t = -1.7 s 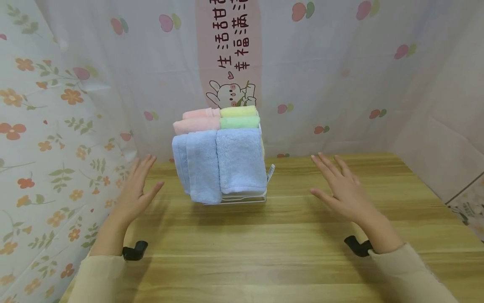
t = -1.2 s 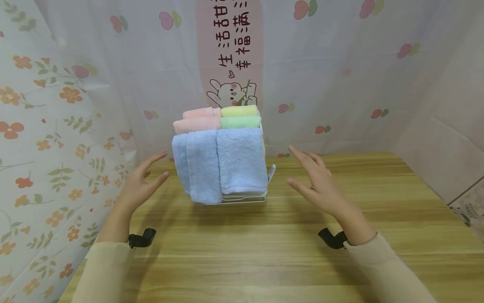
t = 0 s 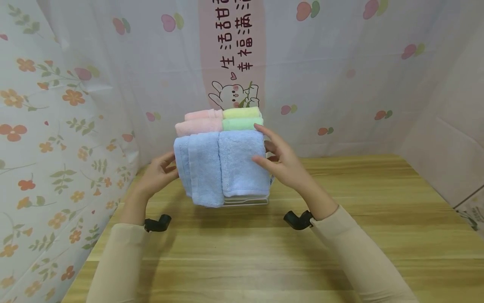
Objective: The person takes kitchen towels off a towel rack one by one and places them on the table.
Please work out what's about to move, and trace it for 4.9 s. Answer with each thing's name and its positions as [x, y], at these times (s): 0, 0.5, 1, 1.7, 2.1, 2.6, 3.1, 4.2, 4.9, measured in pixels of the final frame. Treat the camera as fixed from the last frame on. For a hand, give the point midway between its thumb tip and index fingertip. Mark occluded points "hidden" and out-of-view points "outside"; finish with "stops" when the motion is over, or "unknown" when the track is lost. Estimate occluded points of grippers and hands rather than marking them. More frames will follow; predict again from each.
light blue towel: [244, 162] [245, 162] [247, 156] [248, 144] [255, 134] [266, 124] [281, 114] [315, 125] [310, 160]
right hand: [255, 141] [253, 140] [258, 136] [263, 125] [272, 116] [287, 108] [309, 101] [340, 113] [321, 142]

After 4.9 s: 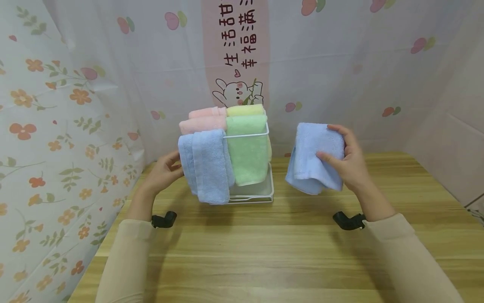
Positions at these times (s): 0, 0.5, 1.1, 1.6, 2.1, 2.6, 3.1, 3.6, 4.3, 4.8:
light blue towel: [315, 158] [304, 174] [300, 178] [300, 181] [301, 181] [300, 182] [300, 182] [305, 182] stops
right hand: [326, 139] [307, 152] [299, 156] [300, 162] [304, 163] [303, 169] [301, 171] [294, 166] [260, 161] [236, 155]

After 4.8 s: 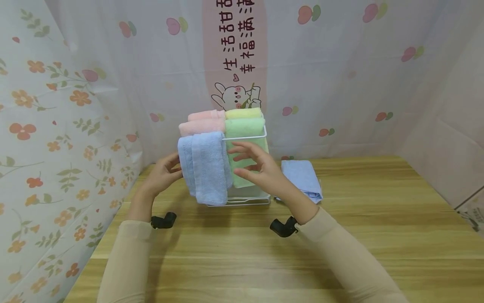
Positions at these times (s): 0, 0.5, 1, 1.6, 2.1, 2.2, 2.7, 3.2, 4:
light blue towel: [204, 167] [204, 167] [202, 168] [203, 168] [202, 162] [203, 162] [210, 157] [216, 155] [235, 143]
right hand: [235, 157] [222, 148] [209, 146] [209, 146] [211, 141] [212, 140] [220, 139] [228, 136] [251, 124]

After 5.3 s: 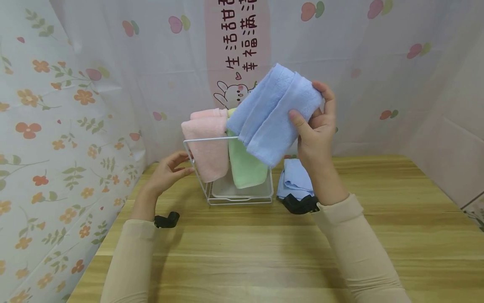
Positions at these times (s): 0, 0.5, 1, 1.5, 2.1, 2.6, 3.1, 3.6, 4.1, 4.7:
light blue towel: [274, 114] [295, 105] [309, 112] [319, 123] [339, 150] [350, 170] [347, 180] [343, 181] [343, 184] [345, 187]
right hand: [304, 96] [329, 90] [342, 95] [350, 106] [357, 128] [354, 143] [344, 156] [338, 157] [339, 163] [342, 168]

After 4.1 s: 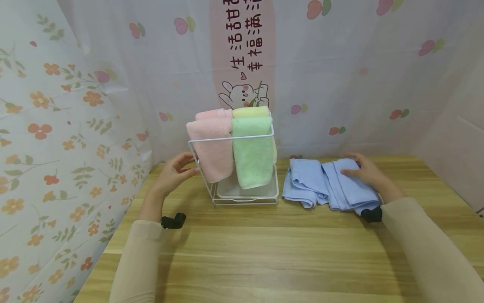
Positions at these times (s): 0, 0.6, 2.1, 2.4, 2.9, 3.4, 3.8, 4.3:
light blue towel: [350, 185] [352, 188] [334, 202] stops
right hand: [346, 163] [349, 169] [287, 114] [270, 117] [263, 123] [261, 126] [262, 123] [262, 117]

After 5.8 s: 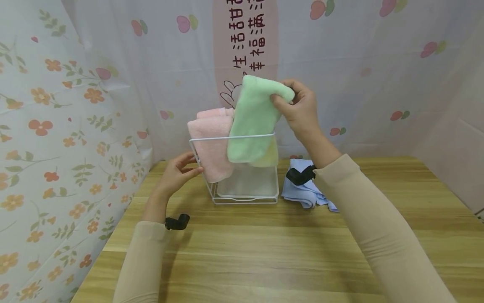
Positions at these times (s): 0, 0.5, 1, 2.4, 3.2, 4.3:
light green towel: [256, 118] [270, 96] [282, 92] [332, 111] [365, 152] [410, 185]
right hand: [277, 92] [298, 72] [314, 69] [361, 79] [384, 115] [413, 149]

